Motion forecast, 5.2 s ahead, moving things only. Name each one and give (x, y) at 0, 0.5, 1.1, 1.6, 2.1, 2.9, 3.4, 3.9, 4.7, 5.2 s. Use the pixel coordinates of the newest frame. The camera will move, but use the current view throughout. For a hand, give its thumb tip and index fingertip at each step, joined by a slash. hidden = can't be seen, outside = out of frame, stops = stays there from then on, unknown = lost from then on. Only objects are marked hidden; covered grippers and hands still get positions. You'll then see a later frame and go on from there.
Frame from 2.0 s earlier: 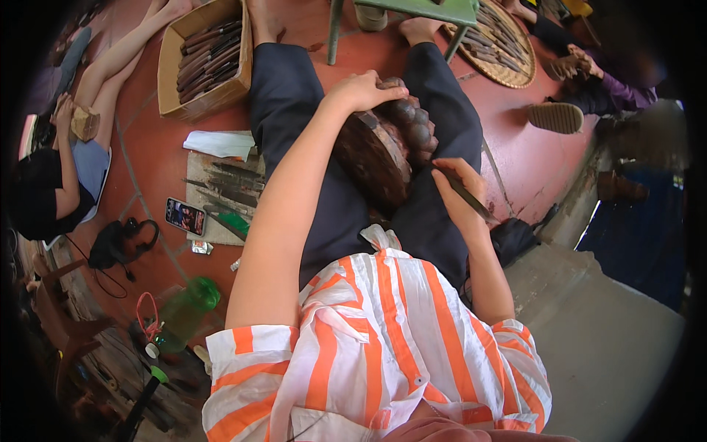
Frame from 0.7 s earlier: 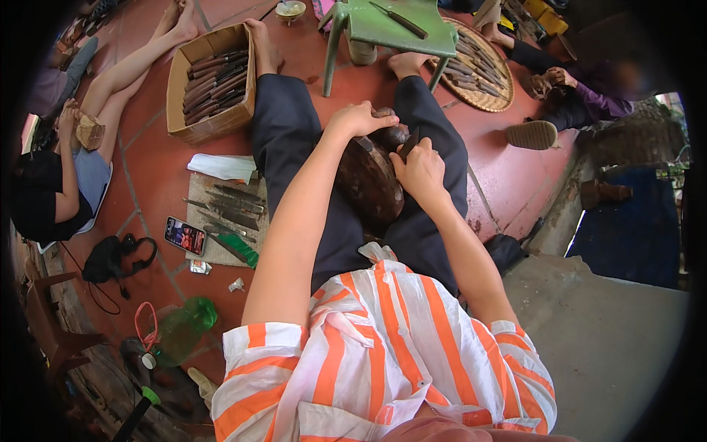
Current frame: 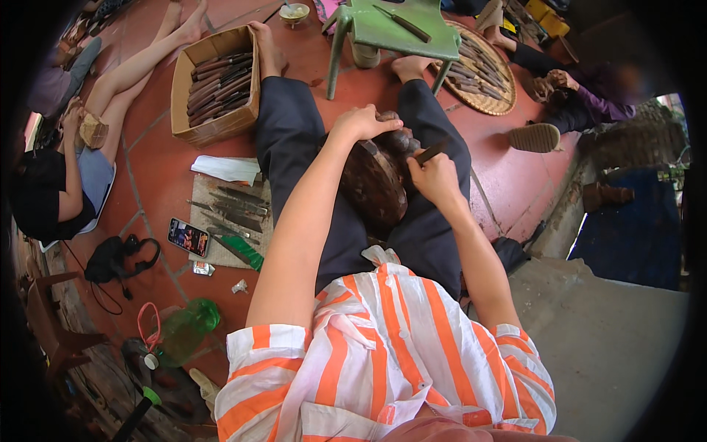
long metal carving blade: (429, 154) (435, 148) (424, 154) (494, 179) (451, 174) (428, 136) (411, 139) (439, 143) (433, 157) (485, 210)
right hand: (408, 160)/(413, 158) (410, 160)/(415, 157) (407, 158)/(412, 156) (454, 171)/(456, 177) (418, 168)/(423, 163) (409, 155)/(415, 155) (400, 156)/(408, 152) (412, 156)/(415, 156) (412, 163)/(415, 156) (455, 174)/(455, 174)

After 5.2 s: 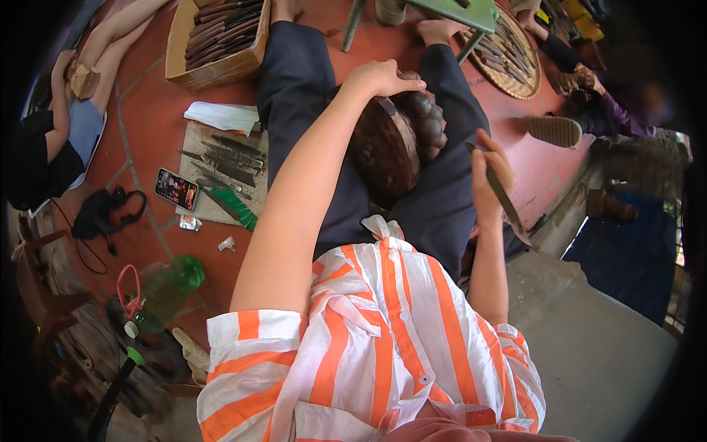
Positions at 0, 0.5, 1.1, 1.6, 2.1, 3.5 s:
long metal carving blade: (500, 194) (446, 147) (471, 157) (464, 160) (473, 168) (471, 175)
right hand: (474, 150)/(474, 150) (425, 133)/(429, 131) (433, 138)/(436, 136) (433, 137)/(436, 136) (436, 143)/(439, 143) (435, 144)/(439, 144)

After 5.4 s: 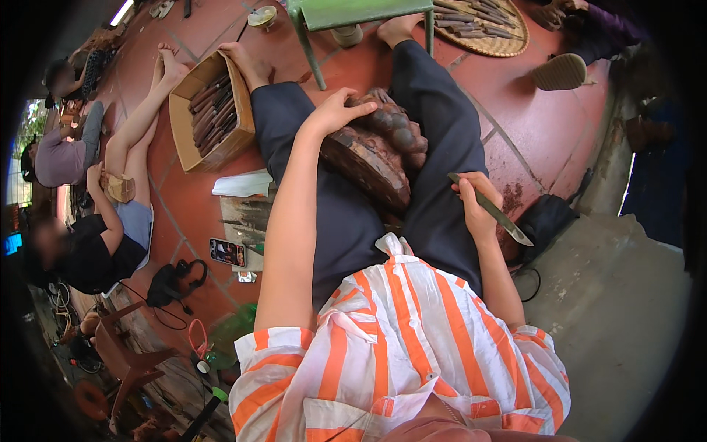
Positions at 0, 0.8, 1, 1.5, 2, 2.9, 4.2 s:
long metal carving blade: (490, 208) (488, 200) (485, 198) (483, 197) (485, 194) (468, 151) (484, 137)
left hand: (377, 106)/(353, 93) (358, 93)/(349, 93) (349, 89)/(342, 90) (338, 87)/(334, 91) (341, 87)/(335, 90) (345, 140)/(316, 137) (376, 141)/(347, 110)
right hand: (464, 179)/(458, 180) (460, 172)/(457, 177) (458, 170)/(454, 177) (455, 170)/(453, 176) (457, 164)/(451, 174) (441, 115)/(429, 129) (457, 142)/(460, 151)

